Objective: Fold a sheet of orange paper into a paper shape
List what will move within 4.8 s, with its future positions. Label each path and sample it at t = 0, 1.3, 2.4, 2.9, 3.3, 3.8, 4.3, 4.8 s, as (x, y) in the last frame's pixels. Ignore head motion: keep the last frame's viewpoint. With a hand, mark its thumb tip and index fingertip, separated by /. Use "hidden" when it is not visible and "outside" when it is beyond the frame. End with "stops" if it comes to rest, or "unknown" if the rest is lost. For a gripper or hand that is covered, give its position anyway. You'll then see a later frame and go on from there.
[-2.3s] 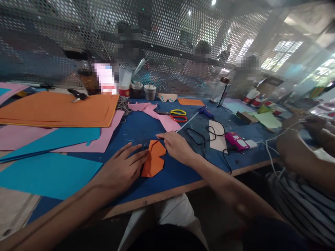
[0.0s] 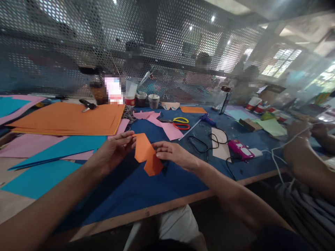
orange folded paper glasses: (148, 153) (150, 149) (148, 148) (149, 146) (150, 145) (149, 142) (148, 149) (150, 158)
left hand: (133, 139)/(134, 132) (132, 140)/(134, 132) (128, 139)/(130, 131) (130, 139)/(131, 134) (131, 141)/(133, 134) (133, 138)/(129, 125) (144, 166)/(148, 154) (147, 183)/(155, 180)
right hand: (156, 156)/(151, 147) (158, 142)/(152, 140) (168, 141)/(161, 142) (168, 139)/(163, 141) (169, 138)/(165, 138) (170, 135)/(165, 135) (169, 144)/(161, 140) (159, 177)/(154, 176)

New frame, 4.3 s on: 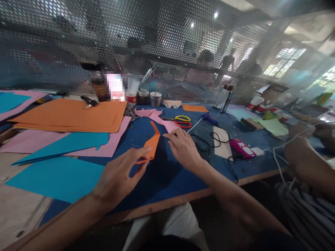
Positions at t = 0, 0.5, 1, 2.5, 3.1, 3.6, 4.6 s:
orange folded paper glasses: (151, 146) (153, 155) (153, 148) (152, 146) (153, 146) (154, 146) (151, 143)
left hand: (147, 163)/(151, 151) (150, 180)/(158, 177) (146, 162)/(145, 161) (131, 140)/(131, 129) (133, 140)/(135, 134) (134, 140)/(136, 134) (129, 138)/(130, 128)
right hand: (171, 142)/(163, 137) (161, 174)/(156, 173) (170, 153)/(166, 148) (172, 138)/(170, 138) stops

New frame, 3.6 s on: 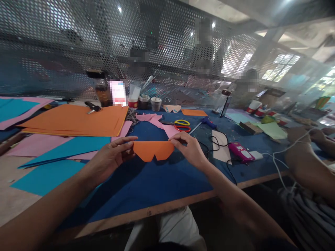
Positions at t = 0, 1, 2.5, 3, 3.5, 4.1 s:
orange folded paper glasses: (154, 149) (150, 146) (147, 151) (148, 149) (148, 149) (150, 151)
left hand: (135, 143)/(136, 138) (130, 142)/(131, 132) (132, 139)/(130, 137) (131, 140)/(130, 137) (134, 140)/(130, 144) (137, 145)/(135, 151)
right hand: (172, 140)/(169, 141) (171, 142)/(168, 142) (170, 146)/(164, 143) (170, 150)/(167, 148) (173, 146)/(169, 145) (172, 144)/(168, 140)

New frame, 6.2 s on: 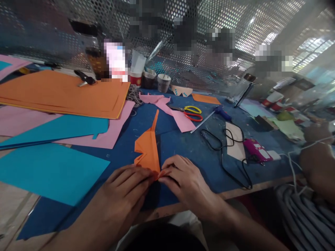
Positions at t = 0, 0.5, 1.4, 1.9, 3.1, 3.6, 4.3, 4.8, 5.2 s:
orange folded paper glasses: (148, 153) (148, 154) (144, 164) (145, 166) (150, 170) (149, 170) (150, 170) (150, 172) (151, 174)
left hand: (146, 187)/(158, 181) (146, 185)/(157, 180) (134, 139)/(142, 133) (125, 154)/(144, 147) (133, 153)/(141, 156) (133, 154)/(139, 156) (131, 155)/(137, 159) (133, 159)/(136, 163) (134, 166)/(137, 167)
right hand: (161, 177)/(161, 179) (162, 180)/(160, 180) (169, 181)/(163, 182) (168, 179)/(166, 179) (177, 165)/(172, 163) (176, 165)/(173, 162) (179, 161)/(173, 159) (177, 159)/(171, 155) (177, 156)/(171, 156)

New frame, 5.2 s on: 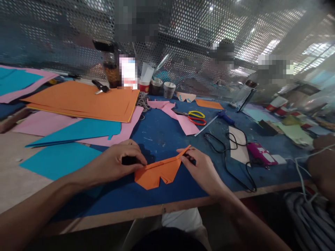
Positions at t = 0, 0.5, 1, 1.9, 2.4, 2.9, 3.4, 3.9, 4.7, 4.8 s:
left hand: (144, 164)/(145, 165) (147, 169)/(148, 172) (150, 164)/(162, 166) (153, 167)/(167, 153) (152, 168)/(167, 152) (152, 168)/(164, 150) (153, 168)/(164, 157) (151, 168)/(165, 155) (152, 168)/(162, 156) (151, 168)/(162, 155)
right hand: (182, 156)/(177, 156) (176, 147)/(170, 145) (175, 145)/(170, 141) (169, 138)/(166, 140) (168, 144)/(172, 145) (167, 148)/(165, 148) (169, 150)/(165, 150) (174, 138)/(169, 140) (169, 146)/(165, 148) (169, 147)/(165, 149)

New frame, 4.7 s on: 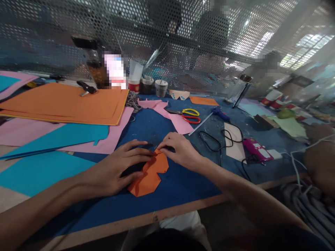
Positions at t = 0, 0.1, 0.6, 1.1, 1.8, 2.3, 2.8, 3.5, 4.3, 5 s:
left hand: (143, 174)/(154, 159) (142, 173)/(154, 159) (144, 175)/(155, 161) (143, 174)/(155, 162) (143, 174)/(155, 161) (143, 175)/(155, 163) (139, 175)/(156, 161) (137, 177)/(156, 161) (136, 180)/(156, 163) (137, 180)/(155, 162)
right hand: (161, 148)/(157, 150) (161, 150)/(157, 152) (161, 147)/(158, 149) (159, 147)/(157, 148) (162, 148)/(158, 148) (145, 185)/(135, 188) (141, 198)/(133, 195) (136, 203)/(134, 200) (141, 206)/(134, 200) (146, 204)/(134, 197)

